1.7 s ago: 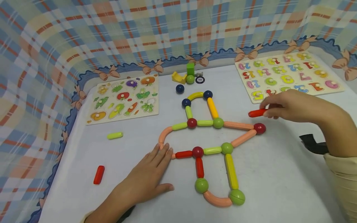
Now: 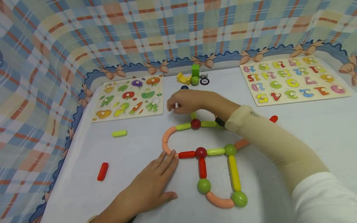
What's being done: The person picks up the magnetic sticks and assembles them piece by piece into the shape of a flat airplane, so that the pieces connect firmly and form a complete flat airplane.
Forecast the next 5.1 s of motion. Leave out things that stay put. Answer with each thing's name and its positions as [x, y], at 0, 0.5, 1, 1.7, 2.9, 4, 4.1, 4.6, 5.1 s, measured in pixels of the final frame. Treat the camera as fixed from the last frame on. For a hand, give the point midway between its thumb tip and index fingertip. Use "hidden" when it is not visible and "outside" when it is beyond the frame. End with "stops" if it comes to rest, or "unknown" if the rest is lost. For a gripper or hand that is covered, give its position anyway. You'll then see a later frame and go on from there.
short lime green magnetic stick: [119, 133] [119, 133] [133, 133] [192, 128] [278, 133] hidden hidden hidden [281, 135]
green magnetic ball: [195, 81] [195, 81] [195, 81] [195, 81] [195, 81] [194, 80] [193, 81] [201, 88] [262, 98]
right hand: [174, 112] [130, 138] [142, 135] [194, 131] [278, 135] [195, 85] [194, 85] [201, 87] [258, 99]

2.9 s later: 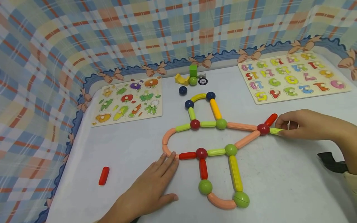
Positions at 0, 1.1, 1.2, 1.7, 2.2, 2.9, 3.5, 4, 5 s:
green magnetic ball: [193, 81] [192, 81] [191, 82] [199, 89] [260, 97] [280, 113] stops
dark blue magnetic ball: [183, 90] [183, 90] [183, 90] [183, 90] [183, 90] [183, 90] [183, 90] [183, 90] [228, 112]
right hand: [277, 134] [193, 85] [192, 85] [199, 87] [256, 98] [272, 119] [267, 107] [191, 91] [224, 115]

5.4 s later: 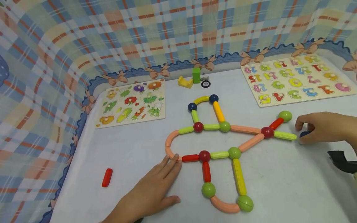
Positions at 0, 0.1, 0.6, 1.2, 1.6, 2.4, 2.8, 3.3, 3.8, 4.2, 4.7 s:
short red magnetic stick: [107, 178] [107, 178] [107, 178] [107, 178] [107, 178] [107, 178] [118, 179] [195, 137] [257, 129] [298, 124] [295, 129]
right hand: [292, 139] [291, 141] [287, 139] [273, 127] [202, 123] [115, 173] [125, 178] [194, 142] unknown

